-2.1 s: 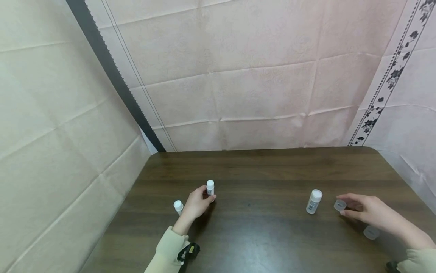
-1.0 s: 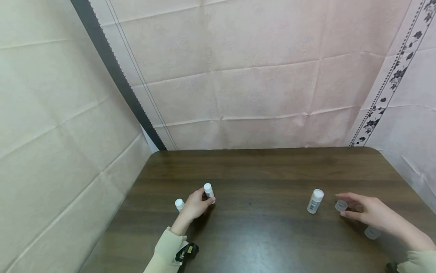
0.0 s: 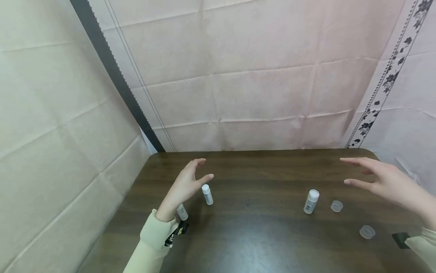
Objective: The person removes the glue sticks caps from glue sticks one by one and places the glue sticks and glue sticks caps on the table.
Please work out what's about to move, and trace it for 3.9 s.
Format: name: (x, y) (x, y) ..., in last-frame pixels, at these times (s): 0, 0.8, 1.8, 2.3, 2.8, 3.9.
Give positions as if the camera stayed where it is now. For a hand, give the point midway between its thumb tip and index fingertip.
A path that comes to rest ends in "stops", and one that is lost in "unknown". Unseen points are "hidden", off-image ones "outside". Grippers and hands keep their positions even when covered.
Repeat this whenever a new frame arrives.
white glue stick: (311, 202) (311, 202) (312, 203) (313, 213) (306, 222) (284, 225)
clear plastic glue stick cap: (313, 195) (313, 195) (314, 196) (315, 206) (308, 216) (286, 217)
left hand: (208, 168) (259, 173) (310, 204) (313, 217) (307, 229) (283, 231)
right hand: (342, 170) (350, 184) (351, 186) (348, 193) (339, 206) (312, 210)

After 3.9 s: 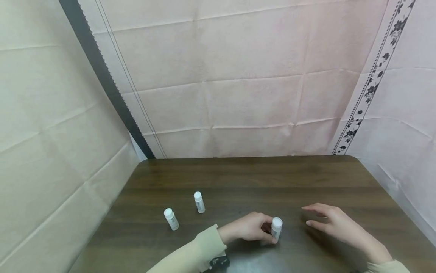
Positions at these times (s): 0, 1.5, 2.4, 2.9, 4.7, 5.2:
white glue stick: (276, 231) (253, 185) (252, 190) (253, 190) (253, 200) (254, 202)
clear plastic glue stick cap: (277, 223) (253, 173) (253, 178) (254, 178) hidden hidden
left hand: (275, 237) (256, 191) (254, 198) (255, 197) (253, 203) (254, 206)
right hand: (303, 215) (308, 189) (264, 147) (245, 166) (252, 190) (253, 190)

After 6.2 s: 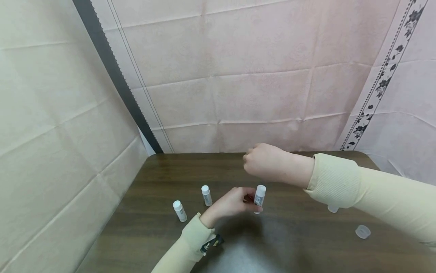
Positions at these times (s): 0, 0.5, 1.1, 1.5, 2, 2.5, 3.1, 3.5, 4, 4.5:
white glue stick: (260, 198) (255, 199) (231, 201) (217, 206) (217, 208) stops
clear plastic glue stick cap: hidden (256, 164) (303, 159) (329, 157) (328, 177) (321, 204) (320, 218) (319, 218) (323, 222) (325, 223)
left hand: (259, 207) (255, 208) (233, 209) (221, 212) (219, 214) (219, 215) stops
right hand: (255, 167) (254, 168) (299, 160) (325, 158) (324, 179) (318, 205) (316, 220) (316, 221) (319, 224) (322, 227)

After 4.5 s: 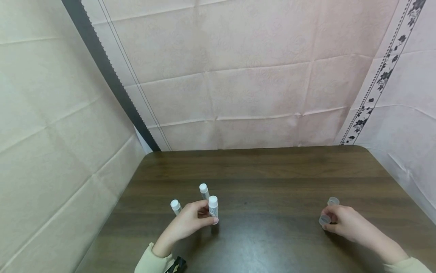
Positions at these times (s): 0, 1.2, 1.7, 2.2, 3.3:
white glue stick: (214, 209) (205, 216) stops
left hand: (216, 216) (209, 220) (209, 223) stops

